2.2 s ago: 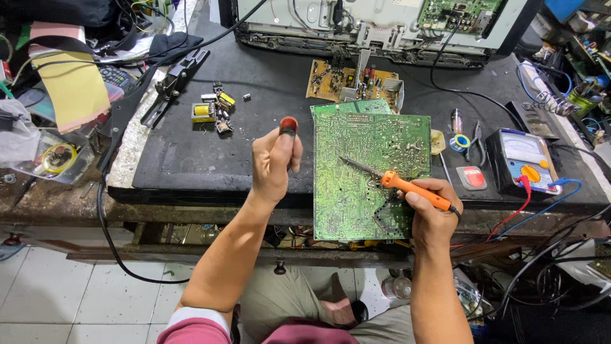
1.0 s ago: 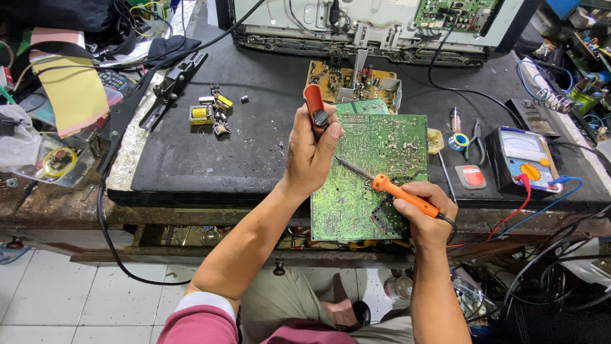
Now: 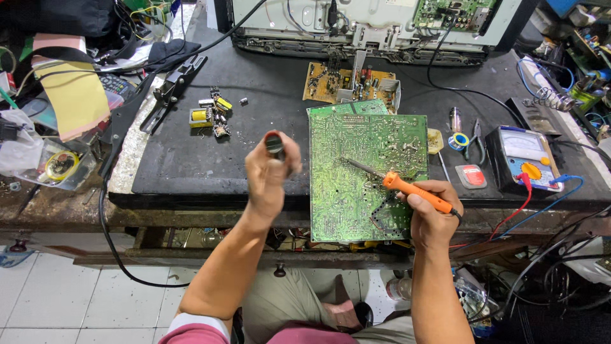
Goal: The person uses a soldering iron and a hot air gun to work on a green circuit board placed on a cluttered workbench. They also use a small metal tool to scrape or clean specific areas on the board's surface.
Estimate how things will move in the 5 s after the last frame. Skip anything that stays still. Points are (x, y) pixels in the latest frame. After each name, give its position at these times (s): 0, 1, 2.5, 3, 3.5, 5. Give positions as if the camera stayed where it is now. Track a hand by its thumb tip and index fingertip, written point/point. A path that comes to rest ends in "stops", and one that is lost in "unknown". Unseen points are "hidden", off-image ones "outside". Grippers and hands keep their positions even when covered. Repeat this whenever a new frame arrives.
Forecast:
red desoldering pump: (275, 149) (310, 124) (331, 122) (278, 149) (272, 144) (323, 122)
left hand: (276, 160)/(300, 162) (325, 131)/(326, 114) (345, 128)/(346, 115) (267, 152)/(297, 164) (277, 139)/(287, 139) (337, 130)/(337, 112)

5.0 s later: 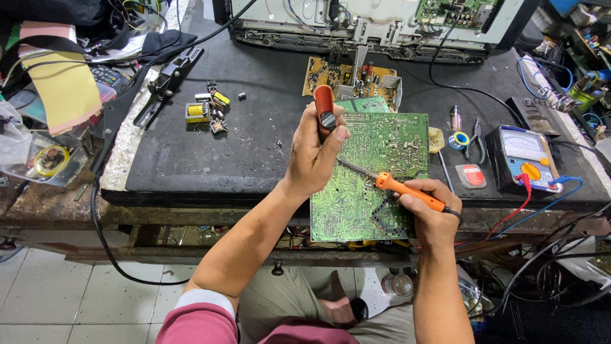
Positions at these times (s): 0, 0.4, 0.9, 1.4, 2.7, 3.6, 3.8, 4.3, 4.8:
red desoldering pump: (327, 119) (333, 120) (273, 154) (277, 145) (339, 117) (280, 161) (289, 158) stops
left hand: (341, 128)/(341, 110) (345, 129)/(349, 116) (261, 151)/(294, 175) (284, 142)/(293, 143) (349, 132)/(353, 122) (280, 143)/(287, 149) (309, 155)/(301, 147) (311, 163)/(306, 153) (306, 157)/(303, 149)

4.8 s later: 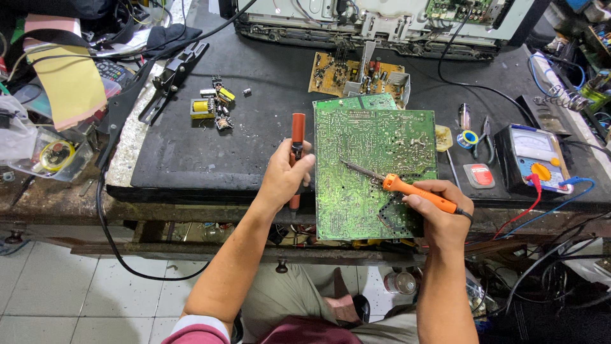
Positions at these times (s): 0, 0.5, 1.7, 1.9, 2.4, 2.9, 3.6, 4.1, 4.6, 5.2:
orange soldering iron: (402, 186) (408, 175) (421, 186) (414, 181) (407, 188) stops
red desoldering pump: (296, 158) (309, 116) (300, 138) (289, 144) (298, 154) (300, 157) stops
left hand: (312, 156)/(309, 147) (327, 125)/(326, 107) (301, 145)/(314, 161) (293, 138)/(305, 167) (323, 155)/(312, 146) (320, 161)/(315, 151) stops
right hand: (408, 198)/(421, 185) (417, 186)/(425, 170) (434, 195)/(439, 182) (426, 190)/(433, 179) (420, 196)/(427, 187) (425, 200)/(434, 191) stops

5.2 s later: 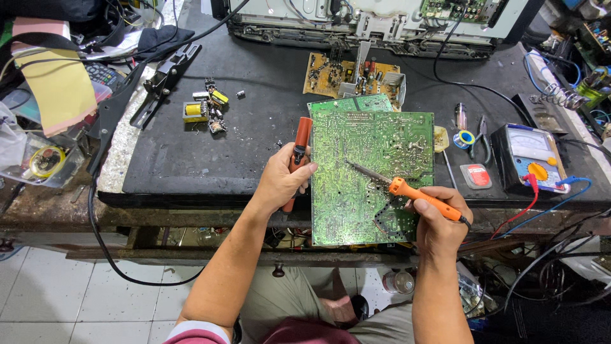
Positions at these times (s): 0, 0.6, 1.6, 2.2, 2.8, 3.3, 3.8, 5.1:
red desoldering pump: (297, 161) (289, 152) (330, 120) (329, 120) (330, 118) (336, 117) (296, 147) (298, 162)
left hand: (316, 166)/(311, 156) (303, 150)/(305, 144) (345, 127)/(346, 113) (345, 127)/(346, 112) (346, 125)/(346, 110) (350, 124)/(351, 110) (315, 154)/(323, 145) (312, 166)/(308, 155)
right hand: (417, 202)/(426, 193) (419, 198)/(426, 187) (422, 197)/(428, 186) (418, 198)/(424, 187) (414, 198)/(422, 186) (415, 200)/(423, 188) (431, 200)/(438, 190) (423, 200)/(430, 191)

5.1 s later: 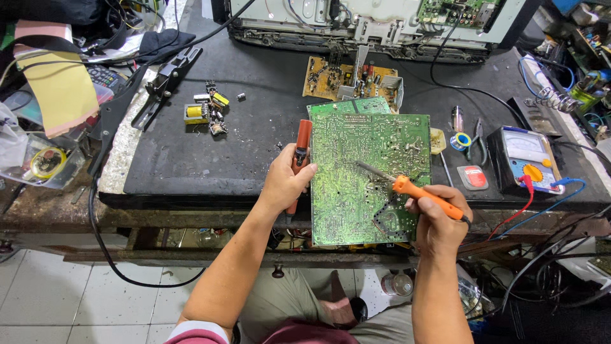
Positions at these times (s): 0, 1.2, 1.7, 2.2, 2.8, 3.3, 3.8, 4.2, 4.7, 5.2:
orange soldering iron: (412, 190) (409, 197) (412, 200) (416, 192) (403, 187) (409, 177) (407, 176) (403, 174) stops
right hand: (422, 201)/(429, 191) (420, 208)/(426, 198) (426, 211)/(429, 199) (423, 203)/(434, 193) (404, 192)/(415, 182) (414, 181)/(418, 171) (414, 183)/(418, 173) (408, 180)/(416, 171) (403, 180)/(413, 170) (402, 178)/(412, 168)

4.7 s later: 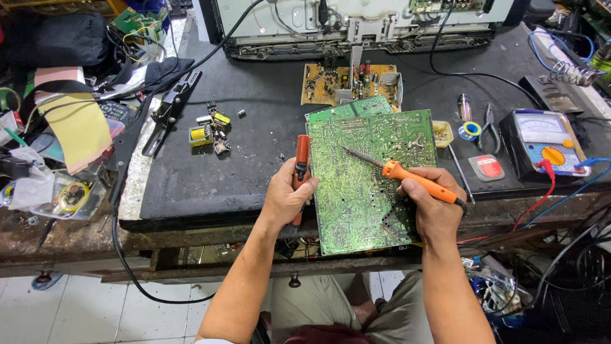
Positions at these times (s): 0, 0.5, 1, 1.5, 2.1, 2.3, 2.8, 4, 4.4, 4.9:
orange soldering iron: (402, 175) (402, 174) (404, 173) (403, 174) (402, 175) (401, 174) (401, 174) (412, 185) (399, 189) (399, 195)
red desoldering pump: (300, 176) (298, 175) (282, 136) (306, 116) (311, 107) (316, 106) (316, 106) (262, 190) (294, 164) (296, 170)
left hand: (315, 180)/(310, 168) (313, 176)/(310, 167) (302, 138)/(293, 121) (321, 117)/(319, 98) (330, 110)/(324, 93) (332, 110)/(329, 94) (332, 107)/(329, 93) (254, 169)/(274, 189) (313, 163)/(303, 151) (316, 173)/(309, 161)
right hand: (404, 181)/(415, 169) (403, 179)/(413, 168) (406, 179)/(417, 167) (404, 181)/(415, 169) (402, 180)/(414, 169) (401, 179)/(413, 168) (401, 179)/(412, 167) (410, 191)/(422, 179) (405, 196)/(414, 184) (406, 204)/(413, 193)

